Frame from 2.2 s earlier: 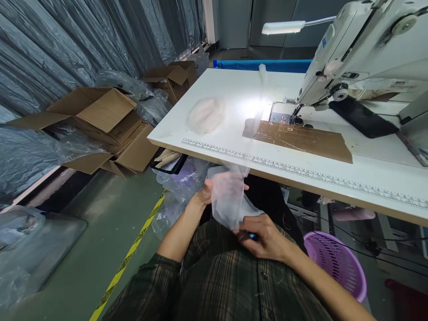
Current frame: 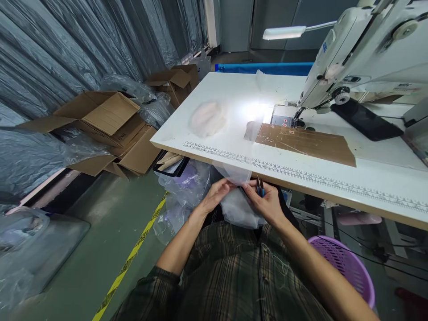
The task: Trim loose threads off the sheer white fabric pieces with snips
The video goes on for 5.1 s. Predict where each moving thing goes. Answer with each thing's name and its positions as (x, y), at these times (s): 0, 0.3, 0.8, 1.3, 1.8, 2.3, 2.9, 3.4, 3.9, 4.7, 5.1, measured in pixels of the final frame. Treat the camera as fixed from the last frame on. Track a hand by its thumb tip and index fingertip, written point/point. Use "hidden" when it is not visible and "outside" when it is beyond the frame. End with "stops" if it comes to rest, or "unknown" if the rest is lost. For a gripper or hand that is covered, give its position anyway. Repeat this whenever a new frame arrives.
blue-handled thread snips: (260, 186) (253, 235) (248, 194) (244, 192) (242, 192) (260, 210) (261, 192) (255, 218) (242, 191) (242, 196) (257, 211)
bunch of sheer white fabric pieces: (239, 205) (233, 203) (238, 209) (236, 207) (235, 208) (242, 210) (242, 198) (238, 214) stops
chain of sheer white fabric pieces: (244, 144) (244, 142) (248, 145) (249, 144) (249, 145) (249, 145) (256, 146) stops
left hand: (230, 187)/(239, 181) (215, 182)/(243, 178) (243, 197)/(243, 196) (242, 195)/(241, 198) (241, 196)/(239, 201) (248, 202)/(242, 188) (251, 207)/(247, 218) (243, 207)/(246, 203) (240, 201)/(239, 201) (240, 203)/(238, 205) (247, 197)/(242, 184)
right hand: (243, 186)/(242, 189) (242, 240)/(237, 242) (255, 194)/(247, 205) (245, 191)/(248, 203) (244, 194)/(248, 208) (254, 212)/(261, 212) (250, 192)/(246, 193) (241, 220)/(241, 223) (243, 190)/(245, 204) (242, 197)/(244, 207) (251, 212)/(258, 213)

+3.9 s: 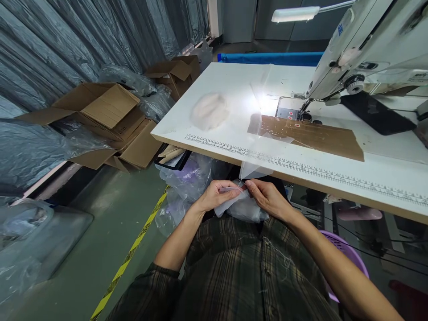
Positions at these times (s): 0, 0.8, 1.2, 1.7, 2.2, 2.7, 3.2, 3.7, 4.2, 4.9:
blue-handled thread snips: (244, 185) (244, 190) (259, 204) (275, 196) (272, 208) (297, 203) (282, 204) (296, 227) (272, 200) (281, 203)
bunch of sheer white fabric pieces: (241, 204) (238, 204) (241, 206) (248, 200) (252, 200) (250, 197) (245, 198) (243, 198) (250, 199) (248, 199)
chain of sheer white fabric pieces: (259, 137) (259, 136) (259, 136) (266, 142) (263, 138) (260, 134) stops
left hand: (242, 194)/(241, 194) (242, 196)/(240, 199) (250, 191)/(244, 178) (256, 218)/(253, 220) (250, 192)/(259, 195) (256, 188)/(254, 185) (251, 183)/(250, 183) (243, 175)/(242, 173) (258, 192)/(258, 188) (253, 189)/(253, 189)
right hand: (245, 184)/(247, 197) (244, 191)/(246, 201) (252, 206)/(260, 206) (261, 195)/(261, 199) (257, 209)/(254, 216) (278, 200)/(272, 197) (268, 204)/(267, 209) (276, 227)/(281, 233) (257, 201)/(256, 202) (263, 205)/(263, 208)

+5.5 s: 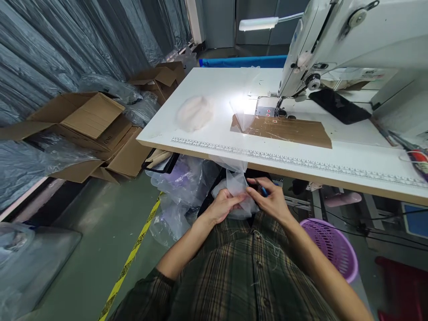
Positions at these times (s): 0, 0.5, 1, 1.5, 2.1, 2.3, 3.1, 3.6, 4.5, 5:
blue-handled thread snips: (261, 189) (255, 208) (237, 190) (235, 191) (235, 190) (243, 192) (251, 199) (242, 188) (233, 182) (260, 196)
bunch of sheer white fabric pieces: (237, 193) (233, 200) (231, 202) (229, 200) (228, 202) (228, 201) (227, 189) (232, 200) (229, 200) (235, 202)
left hand: (248, 197)/(249, 196) (239, 202)/(247, 196) (235, 195)/(235, 195) (235, 194)/(234, 197) (236, 194)/(232, 199) (236, 193)/(236, 197) (205, 176)/(236, 170) (237, 189)/(234, 188) (232, 187)/(232, 192) (242, 184)/(239, 177)
right hand: (248, 190)/(246, 184) (241, 209)/(236, 210) (239, 190)/(246, 205) (236, 191)/(243, 204) (236, 189)/(241, 202) (235, 197)/(238, 202) (234, 202)/(235, 208) (246, 184)/(240, 195) (233, 183)/(236, 193) (251, 198)/(251, 194)

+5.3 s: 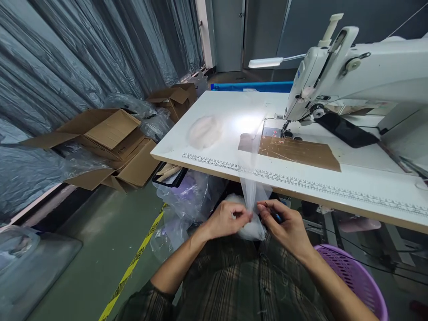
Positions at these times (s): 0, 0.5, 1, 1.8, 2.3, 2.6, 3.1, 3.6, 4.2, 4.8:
blue-handled thread snips: (275, 215) (261, 236) (253, 216) (244, 211) (259, 223) (268, 212) (268, 214) (264, 243) (244, 210) (255, 221)
bunch of sheer white fabric pieces: (249, 219) (243, 226) (242, 232) (239, 230) (242, 220) (243, 220) (248, 215) (244, 236) (240, 233) (240, 230)
left hand: (251, 215)/(248, 226) (244, 206)/(244, 192) (247, 220)/(244, 219) (244, 216)/(244, 221) (244, 207)/(246, 207) (248, 203)/(242, 194) (259, 227)/(254, 213) (248, 223)/(241, 223) (242, 217)/(242, 219) (245, 214)/(244, 218)
right hand: (258, 210)/(257, 210) (245, 237)/(249, 246) (257, 215)/(250, 225) (245, 211)/(252, 225) (245, 228)/(252, 230) (256, 217)/(262, 215) (258, 214)/(254, 213) (251, 245)/(245, 244) (243, 212)/(249, 226) (242, 225)/(247, 227)

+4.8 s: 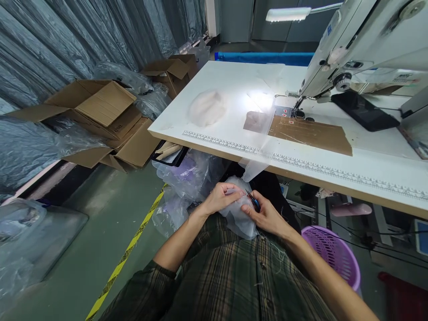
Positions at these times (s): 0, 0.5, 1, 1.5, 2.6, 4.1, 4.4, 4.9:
blue-handled thread snips: (254, 202) (265, 196) (267, 206) (264, 206) (245, 189) (258, 208) (251, 189) (247, 188)
bunch of sheer white fabric pieces: (239, 210) (241, 207) (245, 208) (240, 207) (239, 205) (238, 199) (241, 203) (240, 202)
chain of sheer white fabric pieces: (258, 139) (258, 140) (256, 142) (252, 141) (249, 141) stops
left hand: (245, 195)/(244, 199) (250, 184)/(247, 183) (252, 197)/(254, 184) (247, 199)/(243, 195) (242, 195)/(242, 197) (249, 196)/(249, 180) (247, 193)/(245, 193) (246, 192)/(243, 192)
right hand: (242, 205)/(246, 207) (253, 198)/(257, 200) (254, 205)/(250, 207) (253, 206)/(249, 209) (246, 190)/(252, 202) (246, 210)/(247, 214) (254, 187)/(251, 200) (249, 188)/(253, 202)

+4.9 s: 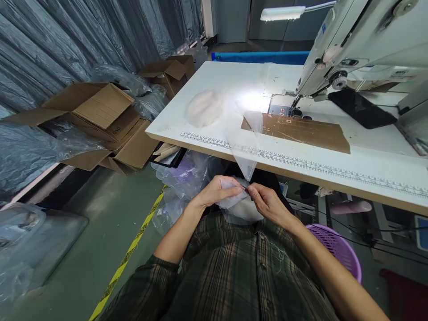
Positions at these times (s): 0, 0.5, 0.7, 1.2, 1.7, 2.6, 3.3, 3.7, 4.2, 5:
blue-handled thread snips: (246, 188) (261, 203) (267, 197) (262, 181) (255, 220) (243, 183) (265, 187) (261, 193) (263, 204) (243, 182)
left hand: (245, 192)/(242, 193) (247, 193)/(246, 195) (248, 198)/(246, 186) (245, 194)/(245, 186) (246, 188)/(245, 175) (241, 187)/(238, 190) (245, 199)/(240, 179) (223, 172)/(244, 171) (249, 191)/(246, 184) (241, 182)/(239, 188)
right hand: (248, 189)/(252, 202) (247, 205)/(257, 213) (254, 199)/(255, 199) (245, 182)/(244, 184) (245, 224)/(241, 222) (244, 184)/(244, 198) (251, 186)/(251, 181) (243, 190)/(243, 198) (252, 205)/(249, 208) (246, 181)/(242, 192)

